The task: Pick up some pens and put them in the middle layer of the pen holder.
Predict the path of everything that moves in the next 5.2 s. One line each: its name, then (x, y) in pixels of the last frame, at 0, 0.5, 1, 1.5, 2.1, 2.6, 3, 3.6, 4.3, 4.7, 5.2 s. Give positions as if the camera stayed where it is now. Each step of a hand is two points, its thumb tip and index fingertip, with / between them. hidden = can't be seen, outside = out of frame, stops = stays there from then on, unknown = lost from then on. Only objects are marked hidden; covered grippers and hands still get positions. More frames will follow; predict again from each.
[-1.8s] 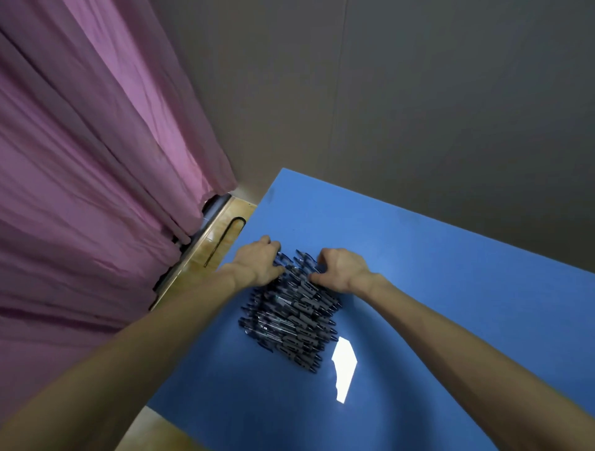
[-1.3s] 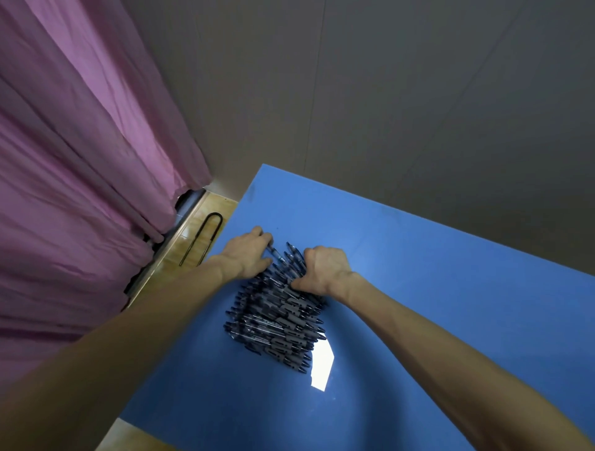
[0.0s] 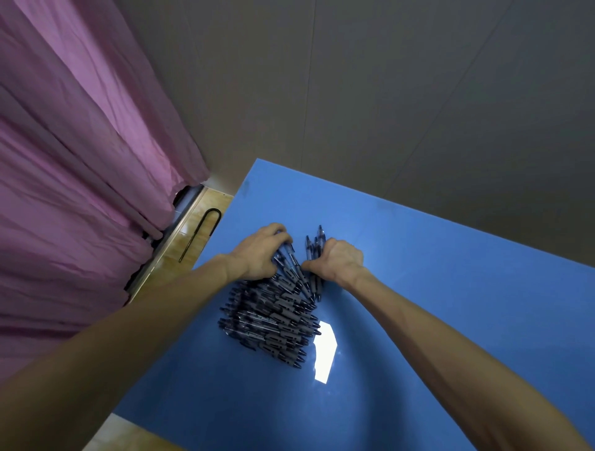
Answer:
bunch of black gel pens: (316, 262) (323, 264) (337, 269) (363, 268) (365, 272) (445, 331) outside outside outside outside outside
bunch of black gel pens: (292, 268) (295, 265) (310, 263) (330, 258) (328, 256) (384, 381) outside outside outside outside outside
left hand: (272, 265)/(288, 241) (289, 251)/(282, 230) (311, 250)/(286, 234) (320, 249)/(311, 242) (314, 232)/(307, 234) (363, 289)/(358, 291) (550, 420)/(546, 415) outside outside outside outside
right hand: (303, 263)/(325, 262) (315, 258)/(330, 258) (333, 261)/(346, 265) (360, 261)/(370, 264) (359, 261)/(374, 275) (444, 315)/(454, 336) outside outside outside outside outside

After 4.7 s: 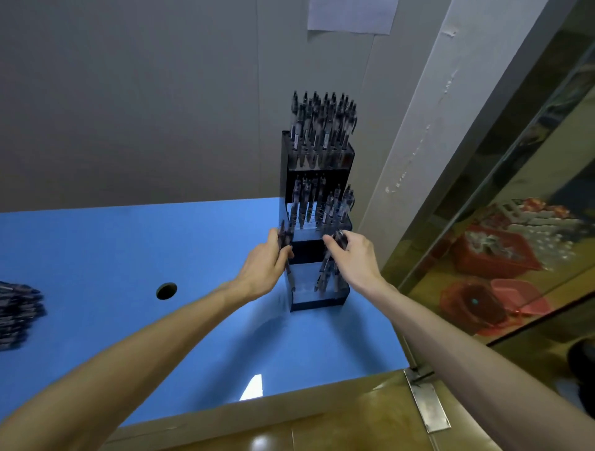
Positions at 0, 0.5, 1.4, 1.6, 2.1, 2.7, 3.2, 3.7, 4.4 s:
bunch of black gel pens: (332, 259) (325, 258) (320, 258) (318, 262) (348, 246) (345, 252) (344, 250) (333, 230) (321, 250)
bunch of black gel pens: (286, 253) (296, 256) (302, 257) (302, 260) (302, 262) (307, 270) (301, 264) (286, 238) (292, 261)
left hand: (287, 245)/(283, 250) (297, 259)/(294, 256) (300, 266)/(302, 265) (300, 271)/(302, 262) (300, 272)/(301, 267) (304, 280)/(303, 275) (304, 266)/(302, 270) (292, 244)/(290, 240) (296, 266)/(300, 262)
right hand: (327, 234)/(345, 252) (315, 247)/(332, 259) (312, 268)/(326, 268) (312, 272)/(326, 271) (331, 235)/(328, 243) (330, 241)/(326, 249) (333, 229)/(326, 243) (322, 215)/(335, 228) (312, 250)/(330, 257)

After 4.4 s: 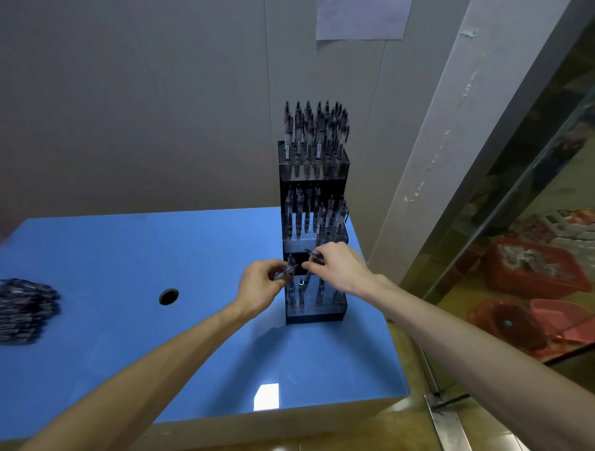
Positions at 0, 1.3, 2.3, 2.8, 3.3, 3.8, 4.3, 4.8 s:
bunch of black gel pens: (313, 262) (305, 262) (309, 257) (305, 265) (309, 263) (305, 265) (303, 270) (302, 276)
bunch of black gel pens: (284, 272) (267, 249) (287, 261) (290, 259) (290, 259) (291, 271) (291, 274) (291, 278)
left hand: (289, 278)/(293, 274) (269, 248)/(271, 256) (288, 262)/(289, 256) (290, 254)/(288, 253) (289, 255)/(288, 253) (287, 273)/(290, 272) (288, 271)/(286, 279) (287, 264)/(281, 281)
right hand: (304, 262)/(322, 270) (304, 267)/(311, 272) (305, 247)/(312, 249) (300, 261)/(309, 267) (310, 258)/(316, 264) (307, 262)/(314, 269) (304, 269)/(312, 277) (307, 257)/(310, 266)

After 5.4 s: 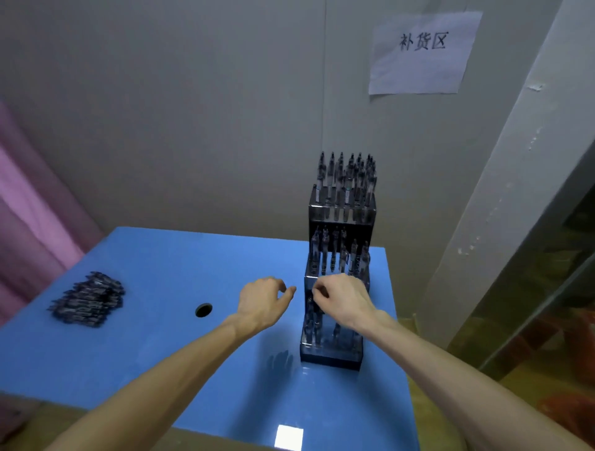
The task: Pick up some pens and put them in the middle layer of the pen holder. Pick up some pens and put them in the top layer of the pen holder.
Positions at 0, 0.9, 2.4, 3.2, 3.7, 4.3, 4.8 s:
bunch of black gel pens: hidden hidden (110, 272) (116, 268) (121, 266) (136, 268) (134, 263)
left hand: (293, 284)/(281, 294) (37, 297)/(26, 294) (90, 278)/(94, 272) (95, 280)/(96, 271) (101, 275)/(105, 266) (105, 277)/(118, 267) (106, 274)/(111, 261)
right hand: (319, 288)/(319, 297) (112, 290)/(123, 260) (110, 275)/(117, 272) (113, 270)/(122, 266) (119, 269)/(127, 263) (135, 268)/(140, 265) (131, 259)/(138, 261)

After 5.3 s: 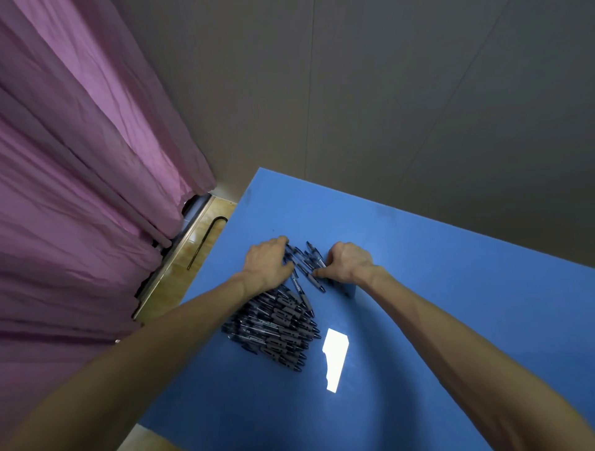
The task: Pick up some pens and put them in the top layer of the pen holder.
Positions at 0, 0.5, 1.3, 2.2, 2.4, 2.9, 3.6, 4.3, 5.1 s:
bunch of black gel pens: (322, 265) (319, 264) (353, 272) (397, 277) (428, 296) outside outside outside outside
bunch of black gel pens: (296, 283) (298, 286) (326, 275) (355, 284) (374, 311) outside hidden hidden hidden
left hand: (291, 260)/(284, 245) (277, 280)/(295, 250) (325, 264)/(308, 250) (337, 251)/(334, 249) (358, 259)/(355, 256) (518, 355)/(511, 347) outside outside outside
right hand: (312, 271)/(333, 271) (319, 271)/(336, 271) (343, 268)/(361, 267) (397, 277)/(400, 293) (428, 290)/(429, 306) outside outside outside outside

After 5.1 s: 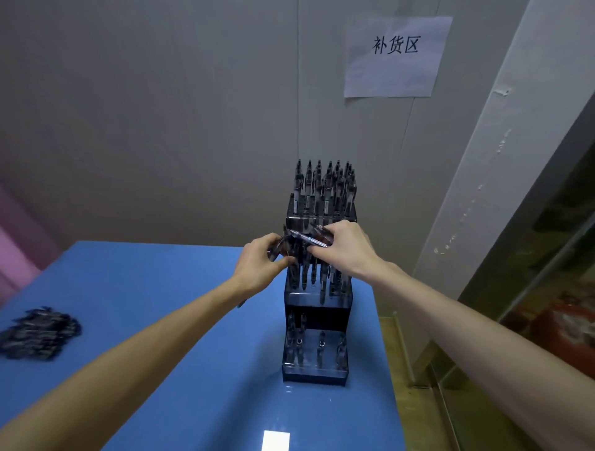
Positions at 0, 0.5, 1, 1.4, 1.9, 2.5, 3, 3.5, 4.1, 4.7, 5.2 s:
bunch of black gel pens: (314, 240) (313, 244) (306, 251) (311, 244) (326, 233) (332, 236) (330, 237) (328, 242) (324, 246) (320, 255) (340, 242)
bunch of black gel pens: (277, 250) (283, 254) (278, 261) (280, 262) (281, 253) (263, 253) (273, 252) (287, 247) (291, 250) (292, 262) (248, 254)
left hand: (293, 257)/(285, 256) (297, 264)/(290, 264) (293, 268)/(288, 270) (293, 268)/(284, 272) (298, 253)/(275, 263) (274, 231)/(265, 252) (288, 232)/(270, 246) (300, 239)/(282, 245) (302, 245)/(285, 252) (305, 264)/(280, 273) (266, 228)/(265, 243)
right hand: (313, 247)/(326, 253) (308, 252)/(321, 259) (305, 255)/(323, 265) (304, 250)/(319, 258) (317, 219)/(315, 242) (325, 229)/(338, 247) (321, 230)/(329, 240) (318, 236)/(324, 241) (314, 241)/(318, 244) (312, 259)/(316, 260) (328, 224)/(327, 242)

